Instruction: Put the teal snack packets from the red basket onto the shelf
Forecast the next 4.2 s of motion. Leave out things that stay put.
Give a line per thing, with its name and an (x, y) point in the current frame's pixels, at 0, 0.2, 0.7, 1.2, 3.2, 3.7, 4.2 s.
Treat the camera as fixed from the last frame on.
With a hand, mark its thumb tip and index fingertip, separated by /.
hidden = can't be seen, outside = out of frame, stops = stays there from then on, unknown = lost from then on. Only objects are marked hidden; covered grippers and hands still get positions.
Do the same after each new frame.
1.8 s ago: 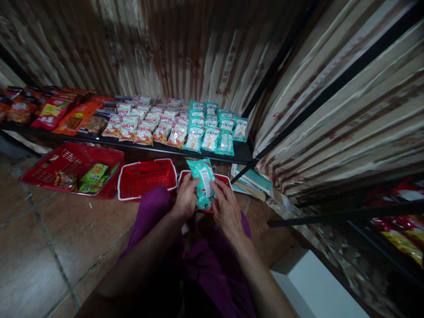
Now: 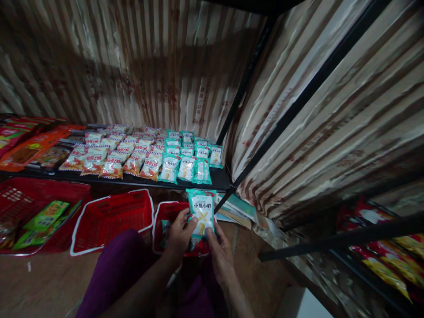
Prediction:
teal snack packet: (201, 212) (214, 198) (226, 169) (221, 160) (218, 164) stops
left hand: (199, 216)/(193, 209) (211, 202)/(205, 195) (220, 176)/(215, 168) (223, 168)/(215, 160) unknown
right hand: (207, 229)/(208, 217) (216, 209)/(216, 204) (228, 176)/(228, 173) (226, 167)/(230, 160) (221, 171)/(222, 163) (220, 172)/(223, 164) (219, 176)/(225, 166)

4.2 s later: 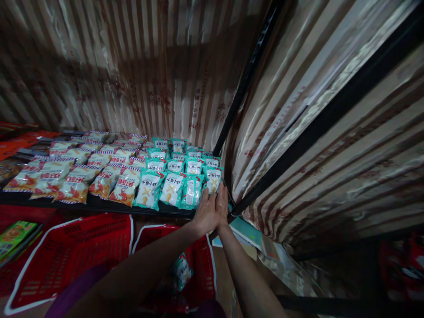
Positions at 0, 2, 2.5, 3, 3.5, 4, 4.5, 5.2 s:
teal snack packet: hidden (170, 266) (172, 265) (175, 265) (166, 283) outside outside outside
right hand: (213, 197)/(221, 184) (171, 275)/(170, 271) unknown

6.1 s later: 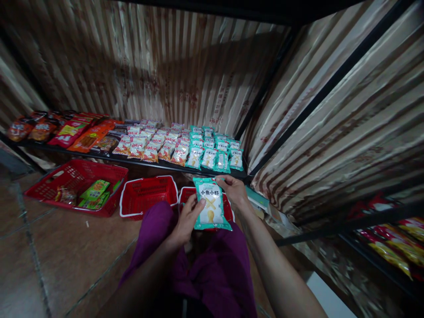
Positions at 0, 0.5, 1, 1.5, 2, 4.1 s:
teal snack packet: (211, 205) (202, 195) (198, 191) (201, 194) (200, 194) (203, 197)
left hand: (204, 200)/(205, 195) (200, 187)/(198, 188) (196, 181)/(193, 184) stops
right hand: (215, 178)/(216, 179) (221, 182)/(218, 182) (206, 205)/(207, 202) (209, 208)/(211, 205) (216, 207)/(212, 204) (218, 200)/(213, 192)

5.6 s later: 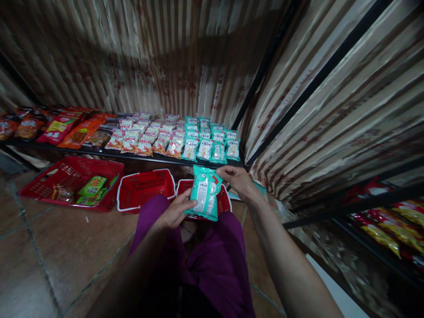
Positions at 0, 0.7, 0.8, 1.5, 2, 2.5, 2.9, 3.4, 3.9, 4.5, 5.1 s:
teal snack packet: (205, 193) (204, 189) (203, 189) (200, 181) (201, 180) (197, 186) (195, 185) (193, 184) (195, 184) (197, 182) (205, 186)
left hand: (199, 201)/(202, 190) (199, 195)/(202, 186) (199, 195)/(201, 185) (195, 192)/(194, 180) (197, 195)/(189, 191) (193, 184)/(189, 185) (193, 184)/(188, 184) (194, 186)/(189, 183) (193, 187)/(192, 183) (196, 194)/(202, 186) (192, 188)/(190, 182)
right hand: (214, 172)/(216, 174) (210, 173)/(210, 178) (211, 172)/(209, 176) (209, 184)/(211, 183) (210, 184)/(213, 183) (207, 188)/(209, 185) (208, 189)/(209, 180) (199, 196)/(195, 185) (199, 196)/(199, 182) (201, 195)/(198, 185) (206, 196)/(207, 188)

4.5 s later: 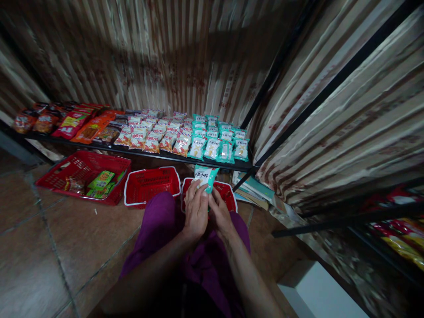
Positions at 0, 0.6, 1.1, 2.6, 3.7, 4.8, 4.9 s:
teal snack packet: (205, 181) (212, 185) (208, 190) (246, 155) (246, 154) (246, 150) (246, 150)
left hand: (203, 193)/(210, 186) (199, 186)/(197, 180) (210, 182)/(207, 183) (247, 155)/(239, 150) unknown
right hand: (208, 194)/(205, 184) (213, 196)/(214, 187) (215, 200)/(212, 189) (245, 166)/(251, 156) (241, 164)/(241, 156) (243, 160)/(248, 152) (243, 159)/(248, 152)

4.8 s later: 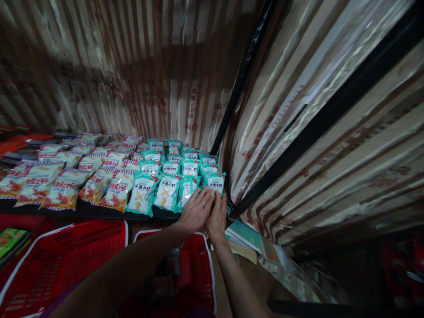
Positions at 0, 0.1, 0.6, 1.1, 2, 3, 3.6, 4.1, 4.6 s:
teal snack packet: (214, 187) (214, 187) (214, 186) (213, 185) (211, 183) (215, 178) stops
left hand: (209, 208)/(215, 197) (208, 209)/(215, 198) (208, 211)/(213, 198) (205, 208)/(209, 194) (206, 210)/(210, 195) (203, 153)/(205, 153) (204, 151)/(204, 148) (202, 145)/(203, 144) (210, 177)/(212, 171)
right hand: (210, 204)/(216, 192) (209, 204)/(216, 192) (213, 201)/(217, 189) (208, 194)/(216, 181) (208, 192)/(209, 179) stops

